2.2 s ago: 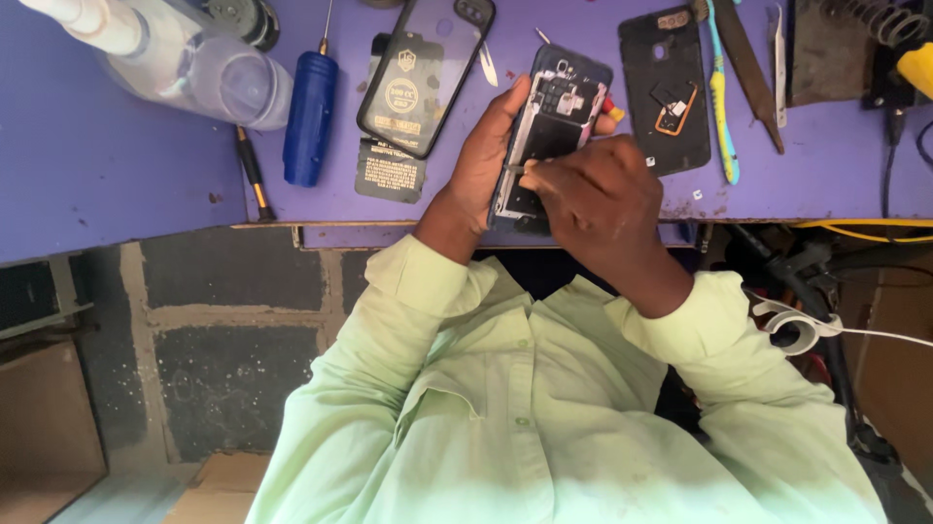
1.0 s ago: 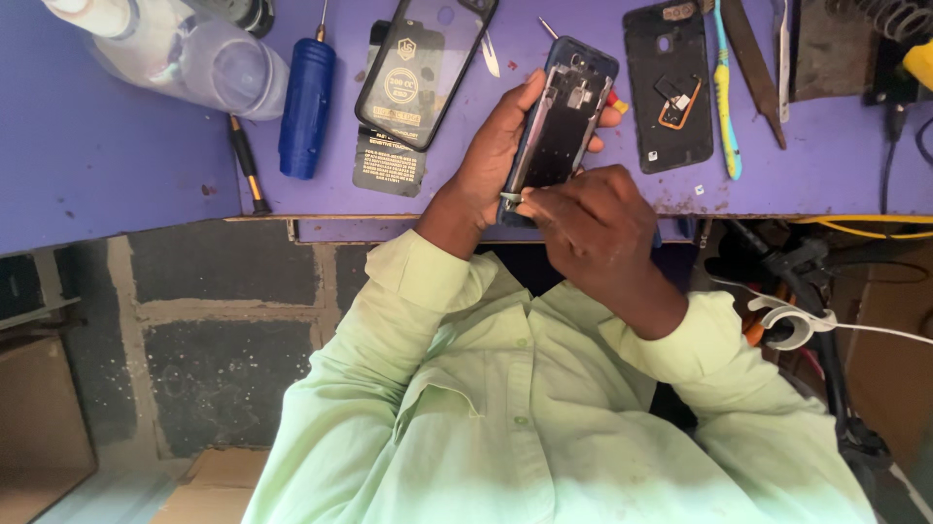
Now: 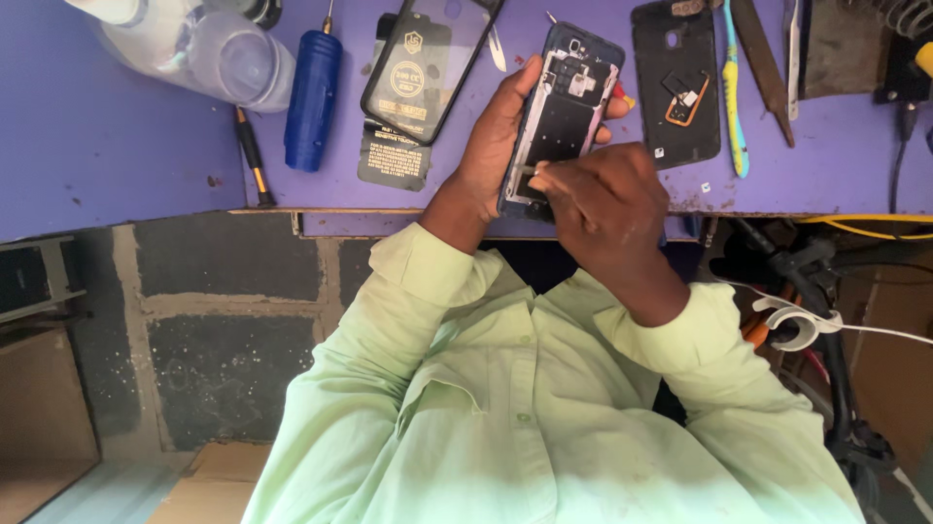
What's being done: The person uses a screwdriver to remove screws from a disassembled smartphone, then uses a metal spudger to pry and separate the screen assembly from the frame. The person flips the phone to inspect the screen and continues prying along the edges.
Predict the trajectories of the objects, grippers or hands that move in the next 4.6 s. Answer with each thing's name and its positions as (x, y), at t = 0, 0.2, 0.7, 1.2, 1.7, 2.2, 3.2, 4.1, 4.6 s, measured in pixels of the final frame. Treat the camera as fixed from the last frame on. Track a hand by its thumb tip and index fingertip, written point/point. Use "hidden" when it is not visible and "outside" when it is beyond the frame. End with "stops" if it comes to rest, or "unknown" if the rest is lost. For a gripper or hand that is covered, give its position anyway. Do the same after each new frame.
disassembled smartphone: (561, 121) (558, 124) (558, 130) (563, 127) (560, 120) (558, 114) (493, 112) (500, 115) (500, 117)
metal spudger: (532, 172) (528, 178) (531, 174) (530, 175) (529, 177) (523, 182) (556, 212) (559, 193) (559, 180)
left hand: (526, 56)/(603, 79) (523, 56)/(604, 72) (527, 63)/(605, 81) (531, 62)/(607, 80) (529, 55)/(599, 79) (526, 56)/(604, 77) (485, 112)/(487, 66) (485, 112)/(477, 60) (483, 115)/(475, 64)
right hand: (548, 171)/(548, 163) (553, 175)/(547, 168) (548, 174)/(546, 164) (561, 187)/(543, 181) (549, 192)/(539, 194) (545, 198)/(530, 198) (555, 218)/(572, 203) (550, 185)/(559, 188) (549, 183)/(558, 188)

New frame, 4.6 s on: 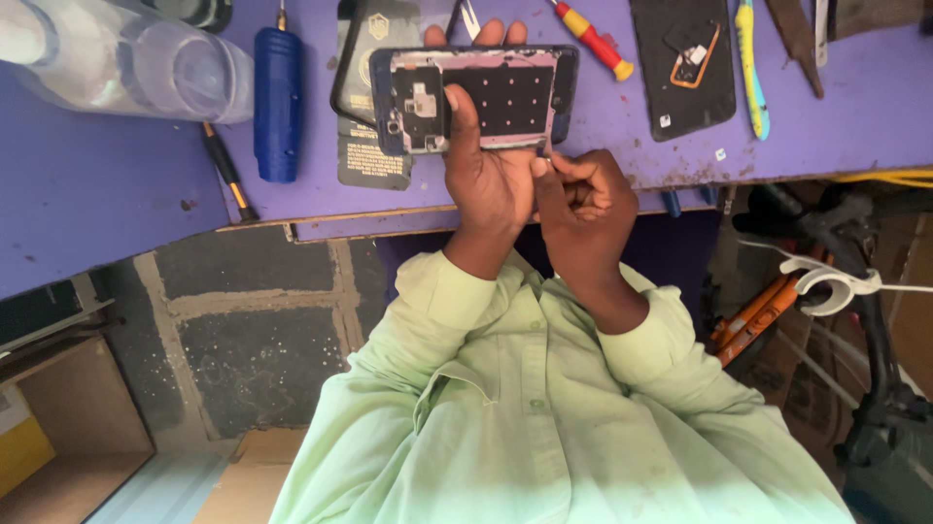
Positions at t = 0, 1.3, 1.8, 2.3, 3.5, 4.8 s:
metal spudger: (550, 160) (548, 156) (533, 153) (532, 154) (522, 147) (536, 142)
left hand: (451, 102)/(440, 39) (445, 100)/(436, 35) (440, 99)/(429, 33) (443, 101)/(437, 32) (400, 99)/(429, 15) (443, 94)/(435, 27)
right hand: (538, 165)/(550, 170) (540, 165)/(549, 168) (529, 167)/(538, 168) (531, 167)/(540, 170) (520, 161)/(529, 162) (530, 156)/(540, 160)

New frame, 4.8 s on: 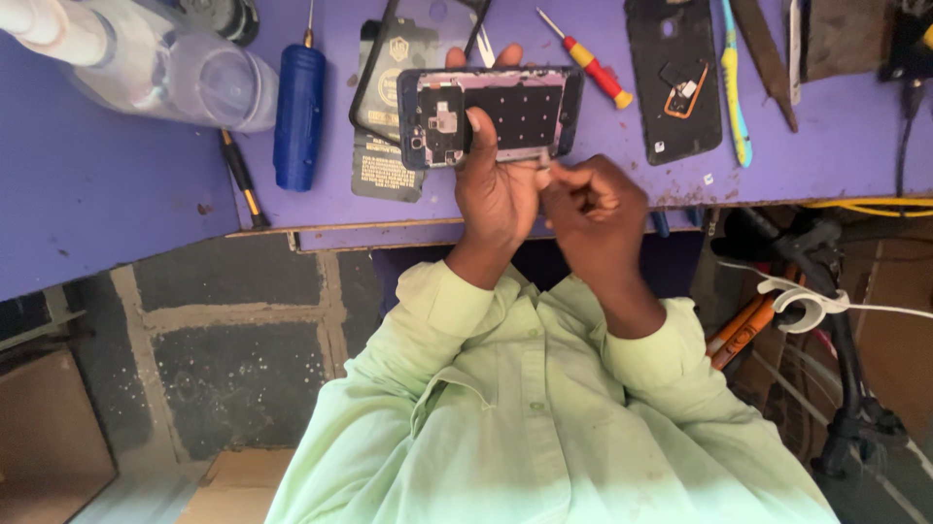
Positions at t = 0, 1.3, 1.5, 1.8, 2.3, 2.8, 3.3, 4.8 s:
metal spudger: (547, 166) (544, 166) (534, 163) (526, 167) (547, 156) (520, 158) (528, 164) (554, 171)
left hand: (470, 119)/(460, 59) (468, 121)/(456, 56) (467, 118)/(457, 56) (448, 122)/(459, 59) (458, 126)/(454, 57) (460, 117)/(461, 59) (468, 120)/(473, 60) (445, 128)/(455, 66)

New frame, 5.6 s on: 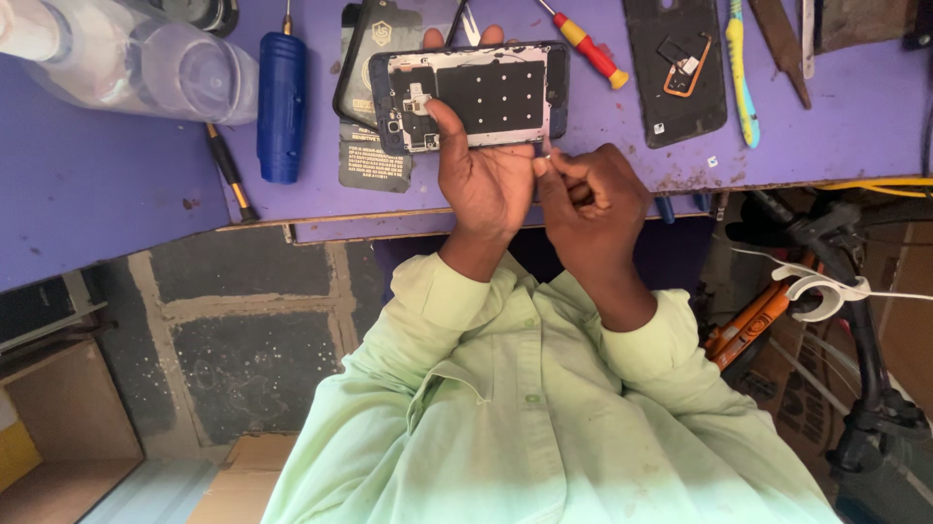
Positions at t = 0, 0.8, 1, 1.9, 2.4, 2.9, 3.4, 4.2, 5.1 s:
disassembled smartphone: (468, 98) (471, 97) (469, 97) (472, 98) (472, 96) (484, 95) (483, 93) (492, 95) (497, 89)
metal spudger: (548, 151) (547, 152) (542, 153) (537, 152) (542, 153) (519, 159) (539, 153) (525, 159) (575, 170)
left hand: (427, 109)/(436, 45) (426, 112)/(435, 45) (425, 112)/(434, 45) (429, 116)/(447, 50) (426, 114)/(447, 47) (432, 110)/(461, 50) (434, 108)/(462, 43) (439, 105)/(474, 44) (459, 104)/(483, 43)
right hand: (542, 161)/(554, 166) (537, 165)/(549, 168) (535, 166)/(549, 166) (533, 168)/(546, 164) (536, 169)/(550, 165) (520, 174)/(531, 165) (533, 168)/(544, 167) (526, 174)/(539, 168) (564, 155)/(556, 145)

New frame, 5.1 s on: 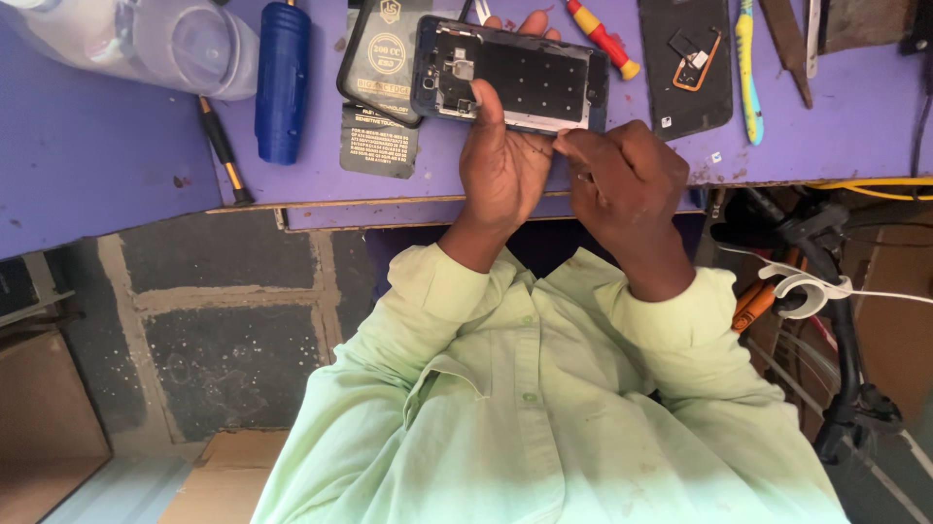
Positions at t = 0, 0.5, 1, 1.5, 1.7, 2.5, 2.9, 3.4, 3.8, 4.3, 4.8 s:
disassembled smartphone: (510, 77) (515, 74) (521, 71) (536, 68) (530, 69) (531, 69) (529, 70) (532, 66) (526, 71) (515, 85) (529, 90)
metal spudger: (587, 162) (619, 170) (615, 171) (617, 190) (603, 177) (595, 179) (587, 180) (578, 181) (577, 185) (622, 185) (675, 180)
left hand: (473, 91)/(498, 30) (471, 81)/(502, 14) (485, 83)/(503, 6) (510, 93)/(514, 6) (514, 95)/(514, 2) (544, 112)/(512, 11) (533, 110)/(510, 11) (542, 109)/(518, 16) (529, 110)/(515, 23) (481, 100)/(508, 18) (482, 99)/(540, 14)
right hand: (576, 147)/(570, 136) (600, 144)/(595, 140) (566, 137)/(600, 136) (578, 147)/(596, 146) (575, 147)/(596, 145) (583, 177)/(603, 152) (570, 187)/(594, 156) (572, 180)/(599, 159) (566, 188)/(591, 167) (617, 176)/(648, 166) (622, 152)/(664, 140)

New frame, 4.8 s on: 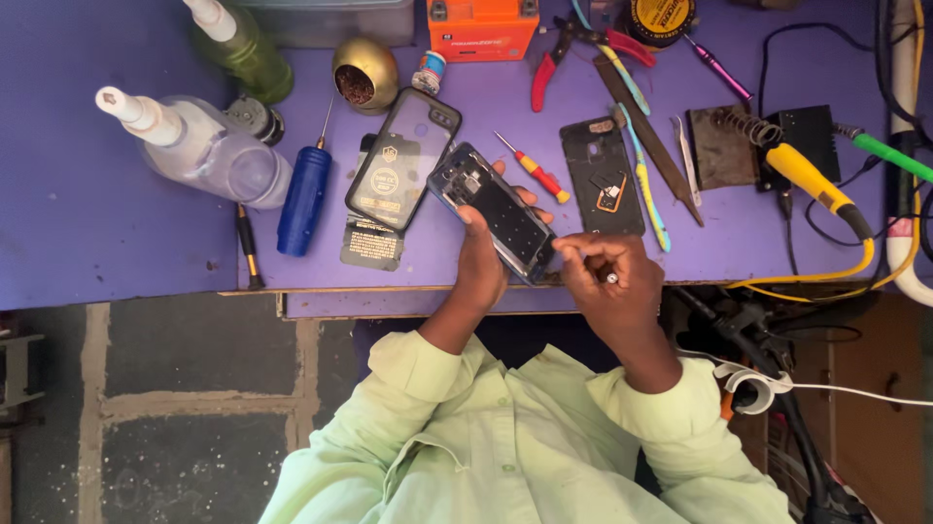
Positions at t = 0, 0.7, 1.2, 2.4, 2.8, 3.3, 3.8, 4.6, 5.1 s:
disassembled smartphone: (493, 213) (488, 218) (486, 215) (511, 225) (519, 229) (500, 217) (487, 209) (494, 232) (499, 229)
metal spudger: (601, 271) (540, 304) (532, 297) (543, 378) (610, 337) (595, 281) (577, 272) (556, 248) (543, 273)
left hand: (460, 216)/(499, 167) (483, 253)/(482, 175) (469, 242)/(486, 169) (492, 208)/(525, 191) (517, 219)/(514, 200) (497, 211)/(484, 182) (490, 262)/(467, 165) (495, 283)/(464, 193) (508, 278)/(466, 181)
right hand: (561, 252)/(588, 243) (516, 278)/(530, 275) (520, 287)/(536, 279) (554, 368)/(523, 367) (614, 367)/(606, 345) (577, 276)/(578, 261) (554, 266)/(565, 260) (544, 245)/(554, 239) (530, 260)/(533, 251)

